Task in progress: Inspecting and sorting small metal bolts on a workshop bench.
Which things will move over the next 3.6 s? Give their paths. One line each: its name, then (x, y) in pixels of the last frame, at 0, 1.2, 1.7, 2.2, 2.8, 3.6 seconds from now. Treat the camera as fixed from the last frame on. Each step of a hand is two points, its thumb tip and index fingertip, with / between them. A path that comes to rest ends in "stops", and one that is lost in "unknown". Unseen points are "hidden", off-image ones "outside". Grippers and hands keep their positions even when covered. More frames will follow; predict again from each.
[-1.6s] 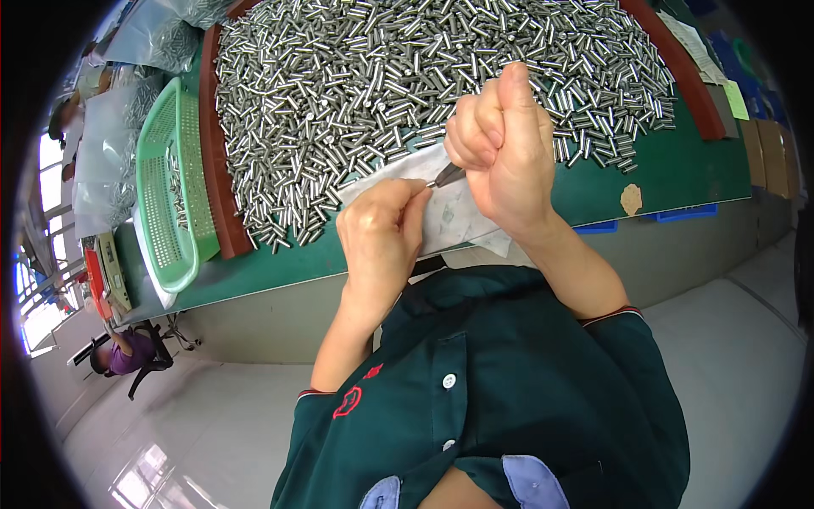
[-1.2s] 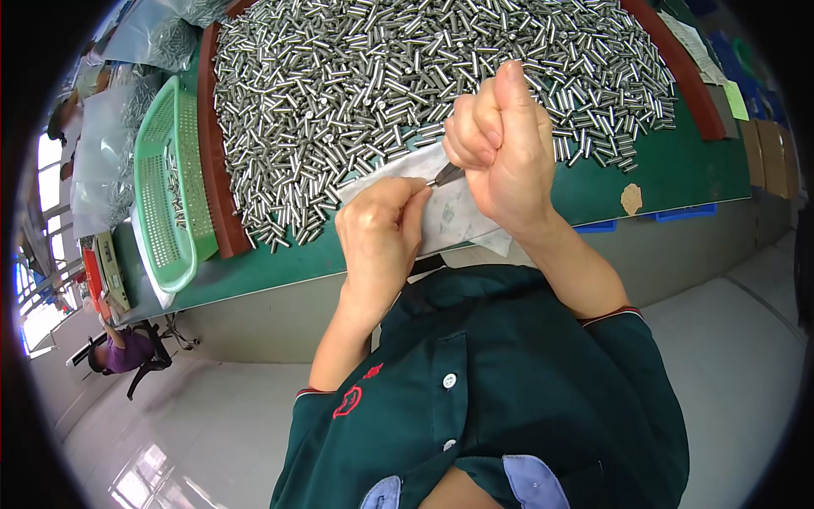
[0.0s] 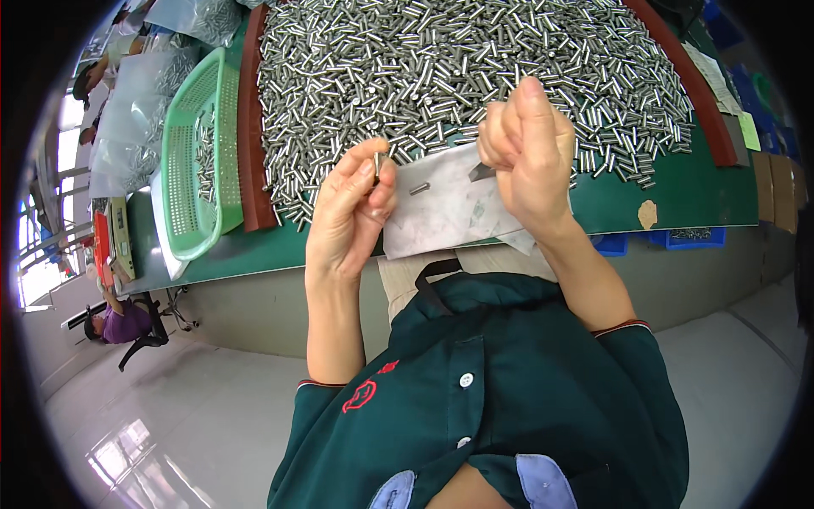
flat metal scraper blade: (482, 172) (489, 169) (485, 164) (483, 164) (475, 163) (465, 162)
small metal bolt: (420, 188) (458, 172) (460, 171) (460, 172) (430, 163) (383, 151)
left hand: (364, 164)/(378, 156) (446, 182)/(441, 173) (446, 180)/(441, 177) (447, 180)/(443, 177) (449, 180)/(444, 180) (369, 149)/(400, 140)
right hand: (530, 84)/(524, 145) (533, 84)/(524, 145) (540, 85)/(526, 142) (545, 84)/(528, 142) (480, 106)/(482, 160) (513, 88)/(512, 149)

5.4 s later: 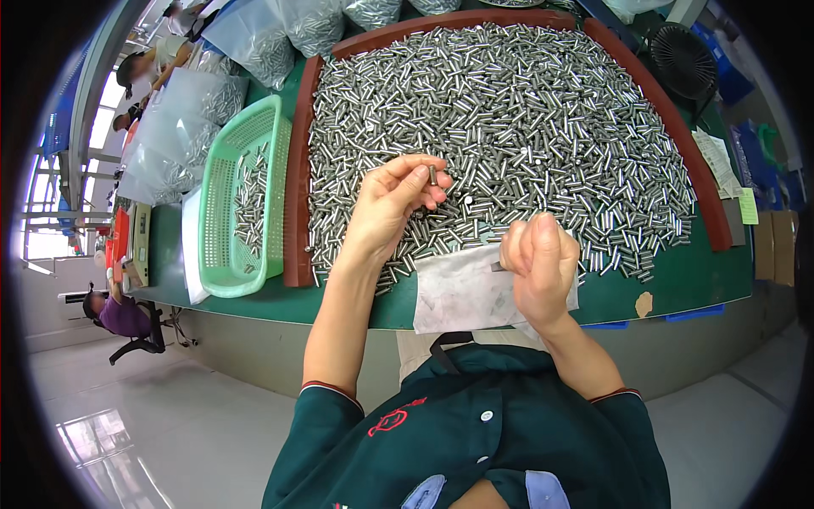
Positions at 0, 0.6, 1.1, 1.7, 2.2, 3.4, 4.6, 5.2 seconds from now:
flat metal scraper blade: hidden hidden hidden hidden (500, 266) (658, 350) (683, 358) (608, 328)
left hand: (420, 165)/(438, 163) (422, 142)/(418, 133) (407, 135)/(412, 131) (433, 169)/(430, 164) (447, 167)/(444, 165) (437, 164)/(450, 159) (441, 178)/(451, 169) (435, 218)/(437, 216)

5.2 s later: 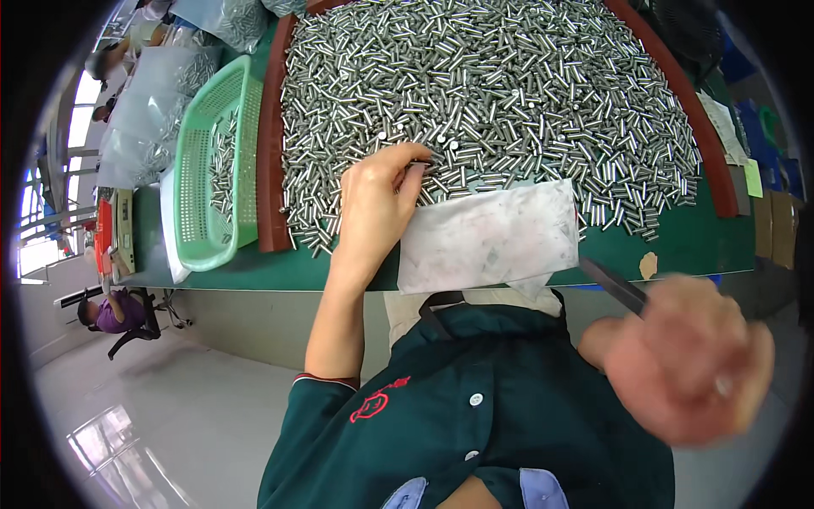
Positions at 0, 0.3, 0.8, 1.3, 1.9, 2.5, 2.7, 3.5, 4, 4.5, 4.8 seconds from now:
flat metal scraper blade: (619, 289) (534, 250) (506, 224) (501, 222) (495, 222) (490, 220) (493, 219) (499, 220) (503, 218) hidden hidden
small metal bolt: hidden hidden (472, 222) (473, 224) (473, 222) (400, 186) hidden hidden hidden hidden hidden
small metal bolt: hidden hidden hidden hidden hidden hidden hidden (468, 210) (451, 194) (430, 162) (429, 166)
left hand: (413, 167)/(415, 165) (420, 166)/(418, 158) (464, 228)/(460, 223) (461, 228)/(453, 227) (461, 226)/(455, 224) (385, 177)/(405, 167) (414, 177)/(419, 178) (455, 216)/(451, 208) (444, 191)/(451, 193) (417, 165)/(434, 150) (416, 164)/(436, 151)
right hand: (687, 461)/(697, 422) (579, 233)/(563, 223) (587, 160)/(569, 220) (563, 152)/(549, 207) (545, 155)/(533, 213) (549, 150)/(542, 207) (550, 150)/(542, 205) (561, 152)/(550, 206) (567, 155)/(556, 210) unknown

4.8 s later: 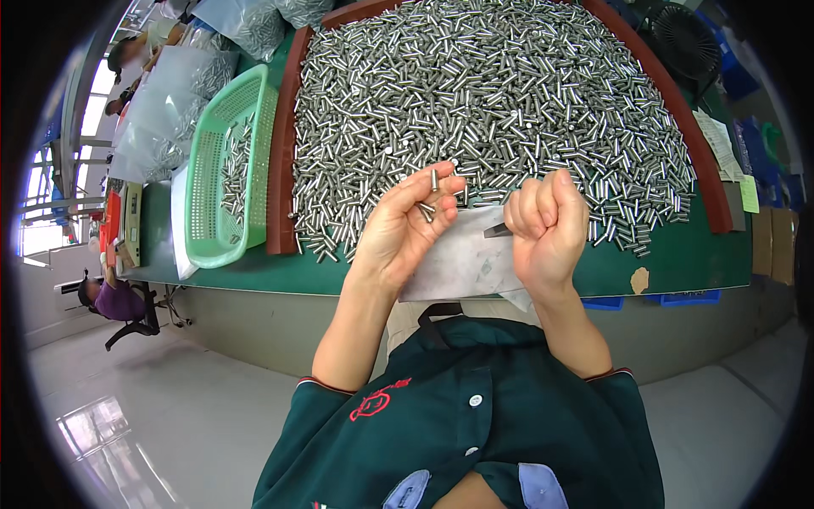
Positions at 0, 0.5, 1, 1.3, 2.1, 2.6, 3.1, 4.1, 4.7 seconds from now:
flat metal scraper blade: hidden hidden hidden (496, 230) (498, 229) (501, 230) (498, 228) (532, 212) (507, 221)
small metal bolt: hidden hidden (428, 170) (436, 185) hidden hidden hidden hidden hidden
left hand: (421, 178)/(441, 167) (452, 202)/(464, 194) (424, 170)/(432, 171) (423, 181)/(444, 184) (451, 189)/(445, 190) (456, 183)/(450, 184) (270, 260)/(278, 270) (259, 329)/(265, 336) (335, 232)/(335, 223)

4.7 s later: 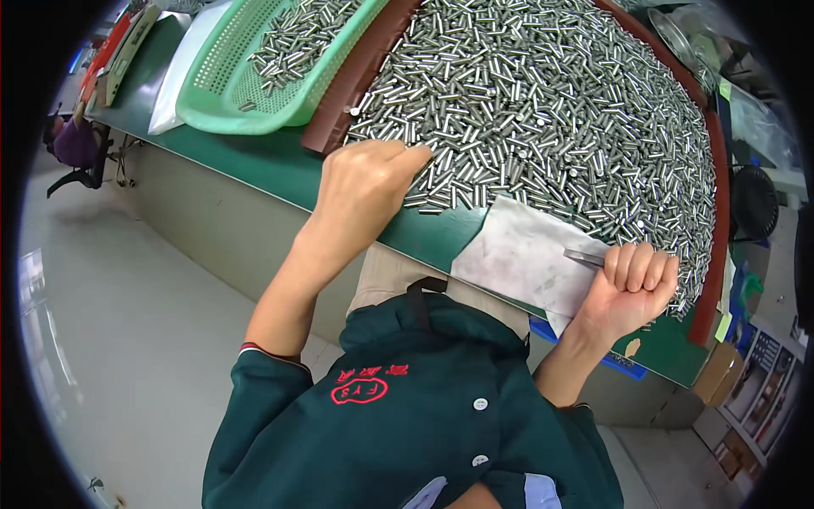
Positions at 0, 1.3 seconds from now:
left hand: (405, 166)/(414, 158) (448, 119)/(468, 129)

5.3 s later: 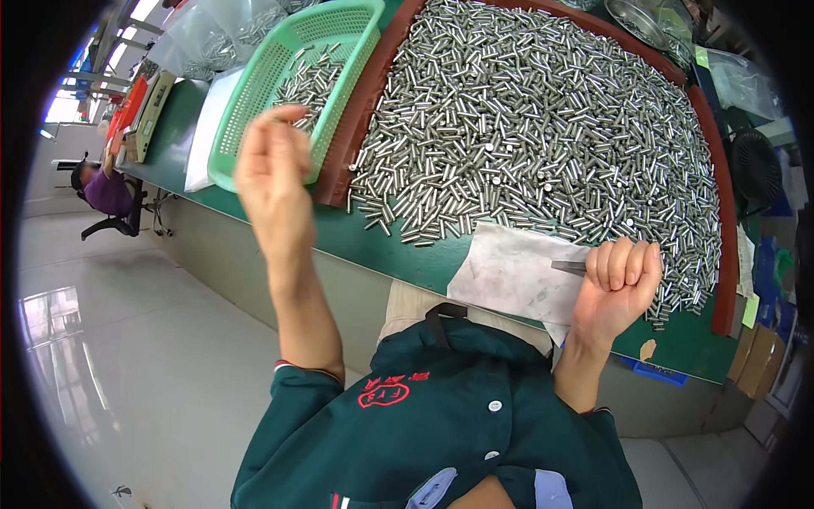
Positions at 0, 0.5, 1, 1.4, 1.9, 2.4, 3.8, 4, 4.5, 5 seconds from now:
small metal bolt: hidden hidden hidden hidden (439, 182) hidden (486, 200) (486, 195) (499, 215) (526, 263)
left hand: (279, 123)/(299, 112) (411, 178)/(411, 166) (430, 187)/(424, 178) (429, 185)/(425, 179) (442, 184)/(436, 176) (435, 182)/(442, 169) (474, 204)/(474, 192) (477, 203)/(477, 190) (489, 226)/(490, 211) (497, 258)/(514, 250)

